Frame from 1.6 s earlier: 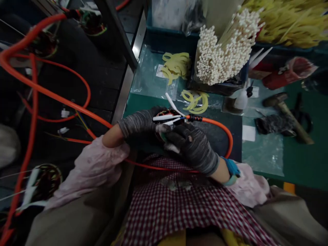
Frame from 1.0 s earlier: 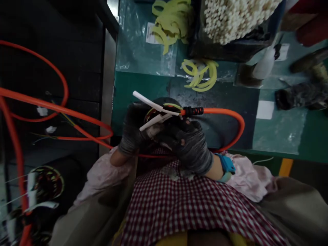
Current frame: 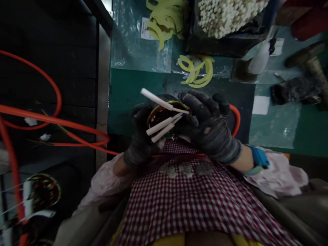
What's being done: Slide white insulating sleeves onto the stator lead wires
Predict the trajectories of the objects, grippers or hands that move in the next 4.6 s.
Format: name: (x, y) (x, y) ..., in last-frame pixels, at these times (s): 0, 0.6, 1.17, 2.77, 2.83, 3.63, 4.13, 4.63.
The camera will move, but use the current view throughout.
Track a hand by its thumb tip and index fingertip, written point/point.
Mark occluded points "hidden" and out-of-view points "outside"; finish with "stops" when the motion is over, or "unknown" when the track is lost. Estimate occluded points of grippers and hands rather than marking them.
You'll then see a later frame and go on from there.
stator with white sleeves and orange cable: (167, 120) (174, 121) (184, 114) (168, 101) (168, 100) (168, 100) (169, 100) (165, 98)
thin white binding string: hidden hidden hidden hidden hidden (198, 112) (185, 114) (176, 115)
right hand: (175, 129)/(172, 116) (179, 137)/(175, 121) (190, 124)/(185, 113) (239, 41)/(248, 25) (233, 38)/(246, 22) (240, 97)/(243, 64) (180, 120)/(174, 112) (172, 103)/(167, 106)

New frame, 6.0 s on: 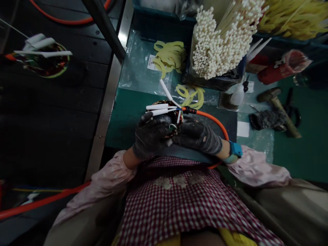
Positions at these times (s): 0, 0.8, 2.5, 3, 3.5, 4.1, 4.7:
stator with white sleeves and orange cable: (167, 120) (166, 120) (164, 114) (165, 114) (164, 114) stops
thin white binding string: hidden hidden (188, 126) (177, 142) (175, 138) (171, 134) (172, 132)
left hand: (172, 137)/(172, 130) (150, 129)/(159, 128) (170, 133)/(166, 124) (168, 133)/(165, 125) (168, 132)/(168, 124) (169, 134)/(165, 127) (169, 131)/(169, 124)
right hand: (176, 140)/(170, 137) (165, 112)/(160, 102) (211, 118)/(215, 120) (194, 165)/(182, 158) unknown

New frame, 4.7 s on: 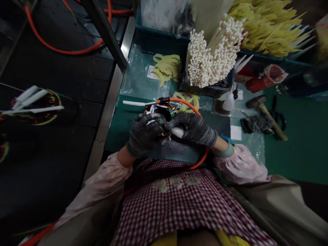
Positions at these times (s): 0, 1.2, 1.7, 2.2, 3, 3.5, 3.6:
stator with white sleeves and orange cable: (160, 120) (155, 119) hidden hidden (173, 134) (185, 125) (187, 123)
small white glue bottle: (229, 102) (229, 102) (228, 100) (187, 138) (185, 148) (198, 135) (201, 132)
thin white binding string: (170, 135) hidden hidden hidden (177, 160) (191, 146) (193, 144)
right hand: (170, 130)/(166, 128) (156, 122)/(152, 124) (225, 100)/(232, 95) (188, 139)/(186, 130) (180, 149)/(181, 140) (191, 134)/(195, 129) (193, 131)/(197, 125)

